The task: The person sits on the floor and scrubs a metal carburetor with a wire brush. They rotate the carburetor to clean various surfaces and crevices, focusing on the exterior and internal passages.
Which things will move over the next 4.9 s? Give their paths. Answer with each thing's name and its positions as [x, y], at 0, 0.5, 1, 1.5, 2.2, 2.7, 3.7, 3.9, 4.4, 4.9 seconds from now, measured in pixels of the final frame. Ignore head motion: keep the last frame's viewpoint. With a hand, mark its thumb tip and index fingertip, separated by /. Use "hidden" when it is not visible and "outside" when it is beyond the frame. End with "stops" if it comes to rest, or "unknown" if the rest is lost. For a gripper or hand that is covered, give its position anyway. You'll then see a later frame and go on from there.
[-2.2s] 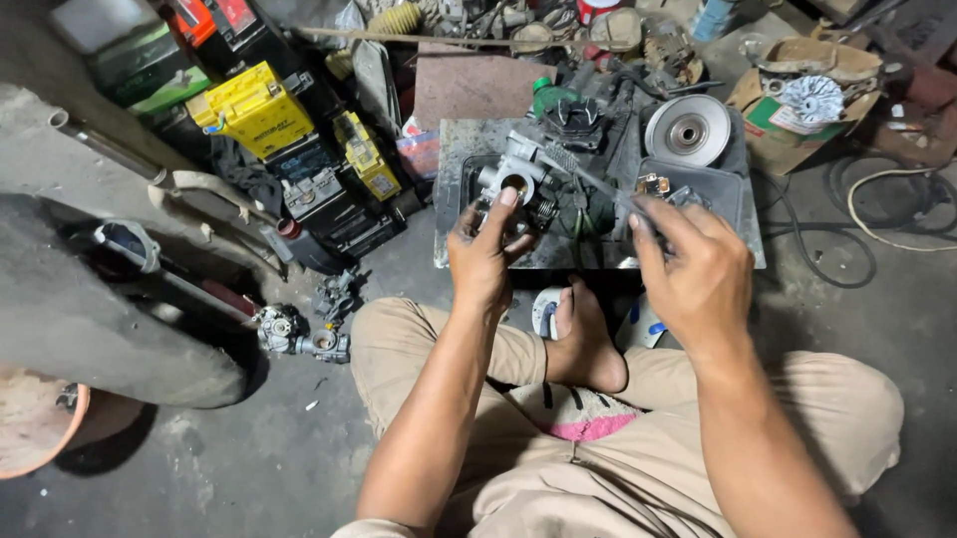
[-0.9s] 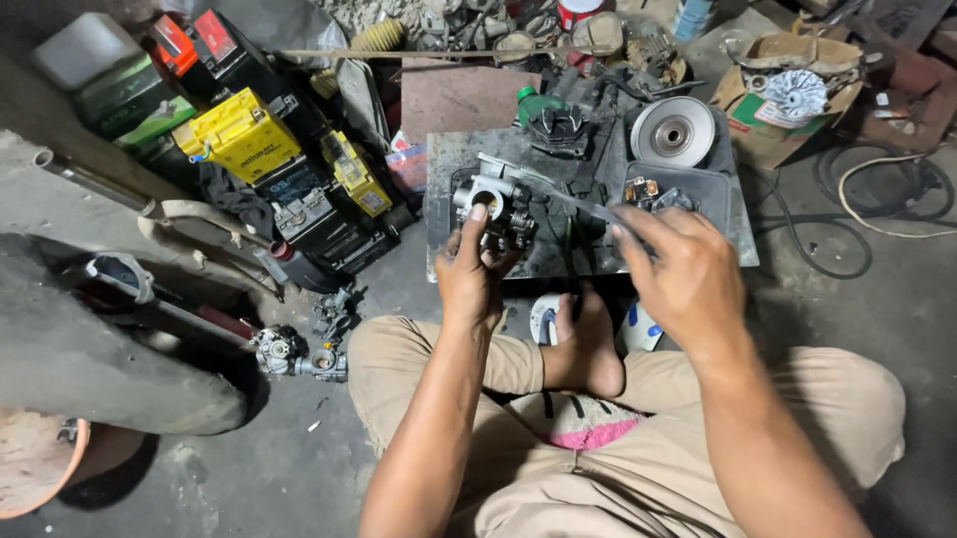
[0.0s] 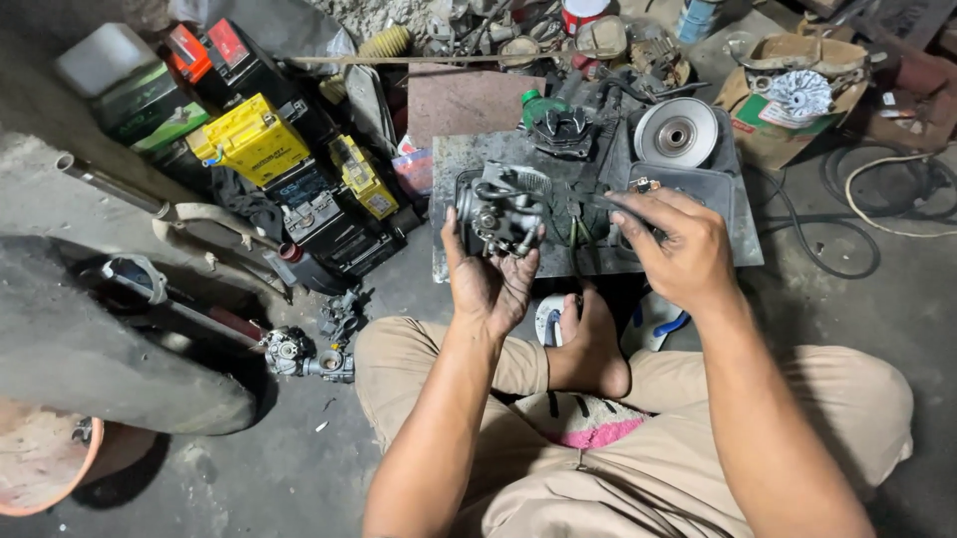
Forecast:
silver metal carburetor: [501, 212] [500, 216] [502, 214] [500, 214] [495, 217] [502, 229] [505, 235] [508, 239] [515, 238] [503, 232]
green and grey handled brush: [601, 200] [582, 202] [615, 214] [627, 204] [636, 222] [612, 215] [621, 229] [613, 219] [596, 217] [619, 249]
left hand: [444, 204]/[510, 210] [447, 211]/[509, 216] [450, 208]/[502, 207] [445, 208]/[508, 207] [440, 210]/[483, 203] [439, 214]/[500, 214] [445, 233]/[487, 213] [448, 236]/[492, 215] [460, 213]/[509, 223] [449, 227]/[488, 212]
right hand: [614, 211]/[608, 199] [617, 220]/[613, 207] [650, 234]/[647, 209] [666, 229]/[668, 206] [667, 247]/[663, 224] [640, 238]/[634, 225] [667, 262]/[668, 236] [658, 258]/[664, 231] [625, 251]/[624, 238] [662, 284]/[657, 253]

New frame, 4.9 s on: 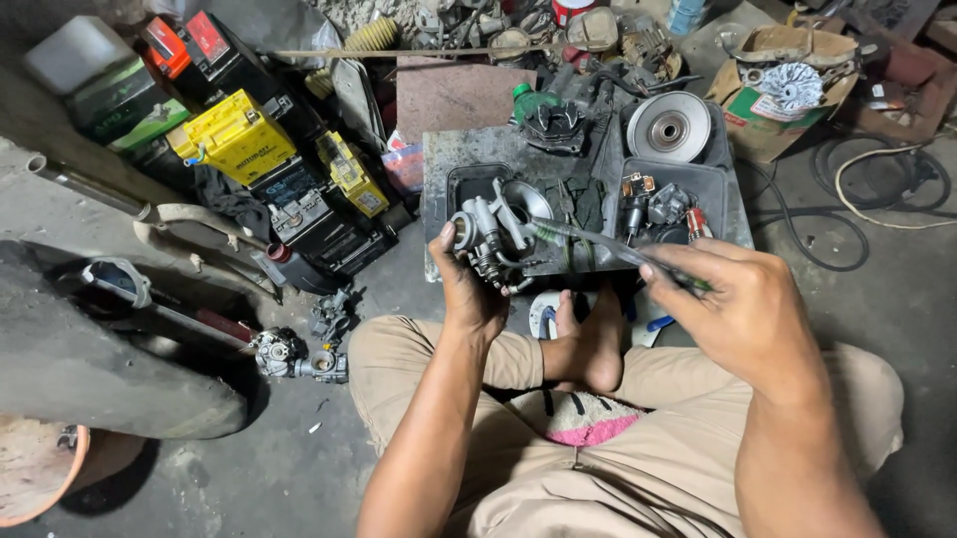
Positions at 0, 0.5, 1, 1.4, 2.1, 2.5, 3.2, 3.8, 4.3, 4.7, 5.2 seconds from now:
silver metal carburetor: [498, 232] [499, 232] [500, 233] [503, 236] [500, 233] [499, 230] [509, 240] [500, 229] [520, 230] [524, 226] [489, 231]
green and grey handled brush: [616, 250] [627, 216] [617, 227] [614, 220] [619, 252] [641, 240] [598, 220] [635, 226] [609, 200] [619, 204] [596, 240]
left hand: [443, 228]/[483, 211] [441, 232]/[485, 211] [441, 233]/[485, 207] [444, 231]/[490, 213] [443, 226]/[490, 209] [441, 225]/[483, 208] [450, 233]/[492, 213] [442, 224]/[488, 210] [463, 223]/[505, 217] [465, 218]/[506, 209] [432, 229]/[472, 219]
right hand: [659, 285]/[654, 253] [662, 248]/[671, 223] [655, 262]/[659, 233] [646, 252]/[652, 222] [655, 278]/[648, 250] [676, 271]/[677, 240] [633, 249]/[633, 222] [674, 260]/[678, 224] [644, 230]/[650, 200] [658, 239]/[662, 205] [639, 272]/[633, 236]

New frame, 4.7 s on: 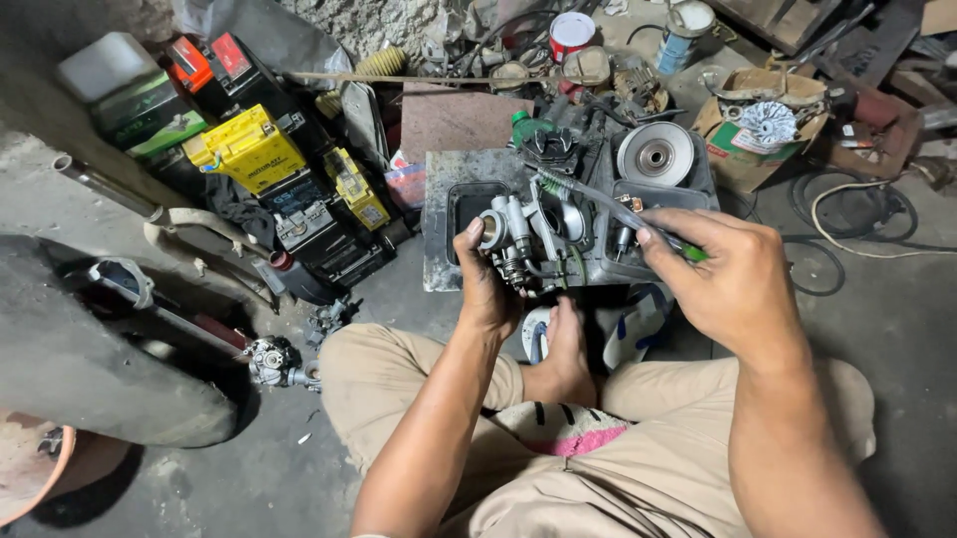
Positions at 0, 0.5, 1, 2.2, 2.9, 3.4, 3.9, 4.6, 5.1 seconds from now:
silver metal carburetor: [526, 233] [493, 236] [474, 231] [528, 169] [522, 165] [522, 156] [479, 157] [471, 139] [493, 154]
green and grey handled brush: [618, 211] [596, 244] [618, 237] [673, 128] [595, 218] [556, 227] [530, 257] [576, 148] [562, 136]
left hand: [471, 223]/[509, 217] [438, 232]/[477, 224] [418, 235]/[468, 217] [483, 186]/[509, 177] [487, 135]/[498, 146] [528, 159]/[515, 176] [508, 169]/[458, 161] [499, 177]/[444, 128] [496, 199]/[456, 132]
right hand: [653, 244]/[657, 213] [636, 274]/[630, 240] [660, 268]/[656, 235] [711, 175]/[707, 152] [595, 247]/[601, 244] [557, 247]/[571, 246] [551, 268]/[562, 271] [597, 157]/[599, 159] [575, 146]/[578, 143]

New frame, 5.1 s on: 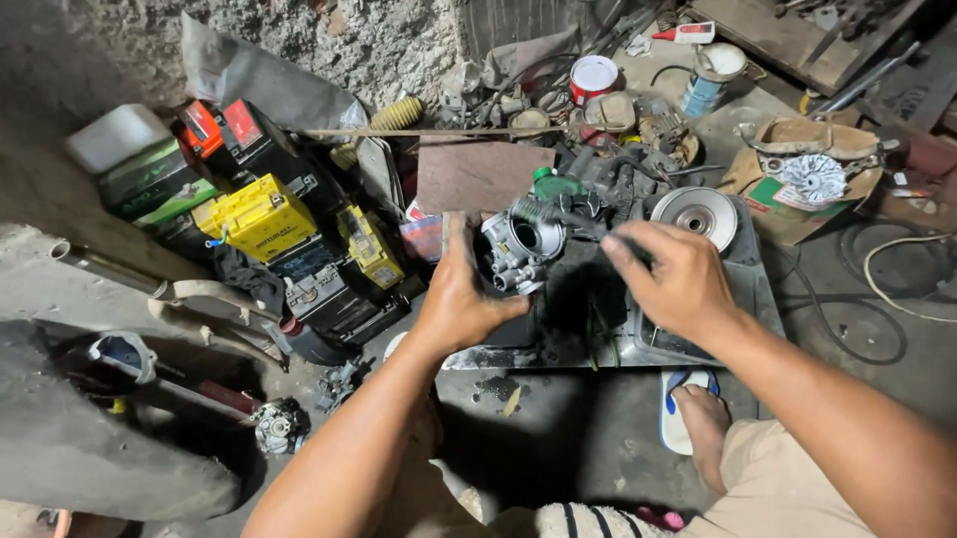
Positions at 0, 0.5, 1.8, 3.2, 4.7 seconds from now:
green and grey handled brush: [595, 232] [610, 221] [606, 225] [611, 210] [619, 216]
left hand: [522, 300]/[476, 223] [524, 291]/[481, 219] [535, 296]/[498, 219] [540, 293]/[500, 211] [548, 289]/[492, 210]
right hand: [611, 246]/[614, 239] [634, 237]/[638, 241] [634, 242]/[636, 239] [637, 231]/[639, 226] [640, 234]/[642, 220]

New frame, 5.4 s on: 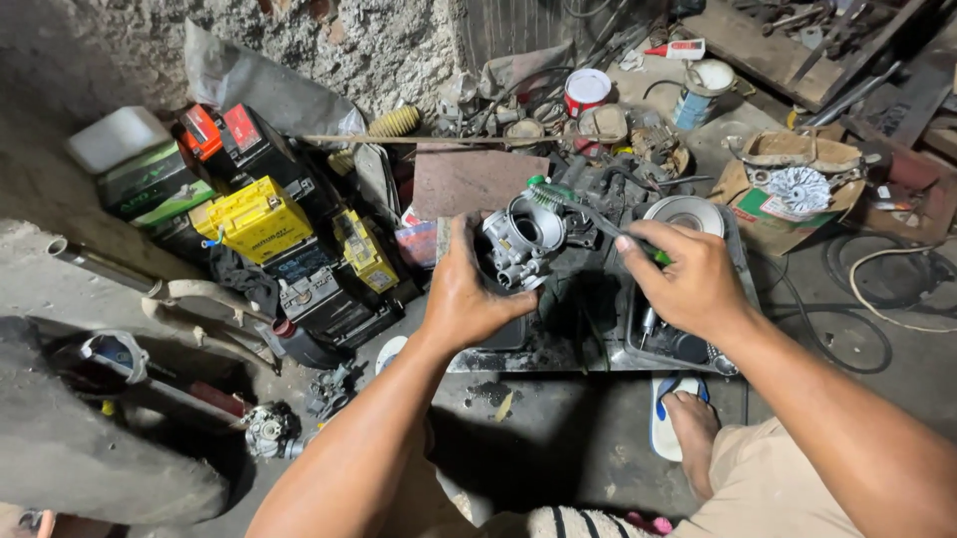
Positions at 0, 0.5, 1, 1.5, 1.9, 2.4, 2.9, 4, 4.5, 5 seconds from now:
silver metal carburetor: [519, 242] [523, 249] [526, 249] [523, 245] [499, 234] [516, 247] [524, 245] [529, 246] [507, 230] [527, 243]
green and grey handled brush: [598, 221] [599, 235] [599, 226] [606, 218] [616, 228] [598, 245] [615, 220] [619, 216] [606, 239] [617, 214]
left hand: [537, 289]/[486, 215] [539, 297]/[489, 221] [539, 299]/[495, 224] [532, 293]/[485, 223] [516, 280]/[461, 217] [534, 292]/[482, 218] [534, 291]/[489, 217] [539, 292]/[497, 212] [520, 274]/[470, 205] [536, 295]/[488, 212]
right hand: [629, 247]/[629, 236] [627, 252]/[630, 242] [630, 248]/[632, 238] [637, 242]/[637, 233] [650, 250]/[648, 244] [630, 264]/[632, 252] [649, 244]/[646, 236] [652, 241]/[650, 234] [637, 257]/[640, 247] [648, 239]/[650, 228]

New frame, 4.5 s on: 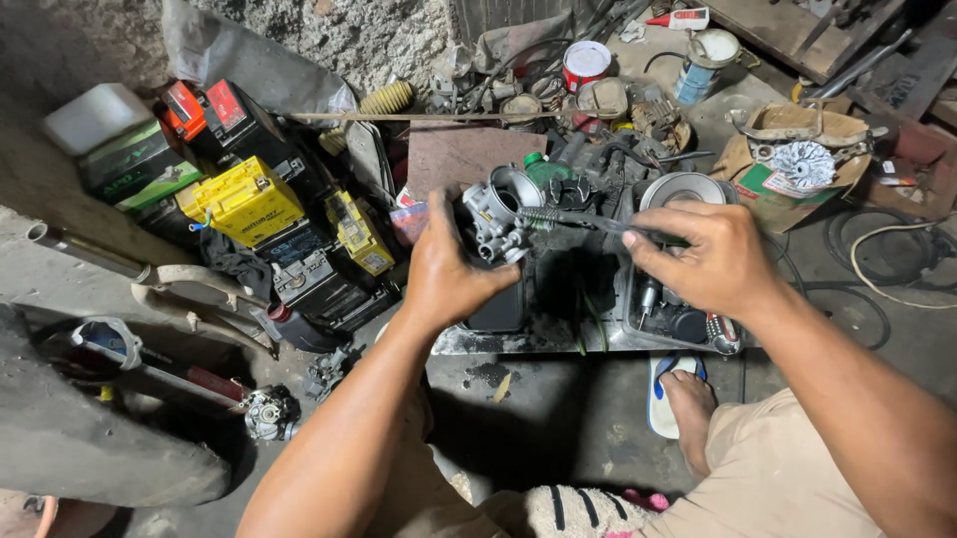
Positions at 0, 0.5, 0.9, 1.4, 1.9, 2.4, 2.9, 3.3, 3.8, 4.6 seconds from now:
silver metal carburetor: [498, 215] [519, 229] [494, 221] [517, 236] [503, 233] [500, 229] [516, 238] [515, 228] [515, 233] [493, 219]
green and grey handled brush: [601, 224] [613, 198] [607, 228] [607, 206] [602, 234] [610, 216] [601, 222] [613, 205] [603, 228] [608, 227]
left hand: [513, 262]/[460, 190] [529, 283]/[478, 197] [513, 271]/[458, 198] [527, 292]/[476, 212] [525, 284]/[465, 205] [522, 277]/[464, 198] [530, 289]/[480, 208] [528, 284]/[479, 205] [527, 283]/[479, 203] [508, 269]/[455, 201]
right hand: [633, 242]/[636, 232] [644, 223]/[646, 212] [638, 250]/[638, 235] [642, 234]/[637, 222] [634, 251]/[627, 237] [642, 239]/[639, 229] [631, 243]/[627, 229] [647, 231]/[644, 223] [634, 248]/[630, 236] [639, 244]/[639, 240]

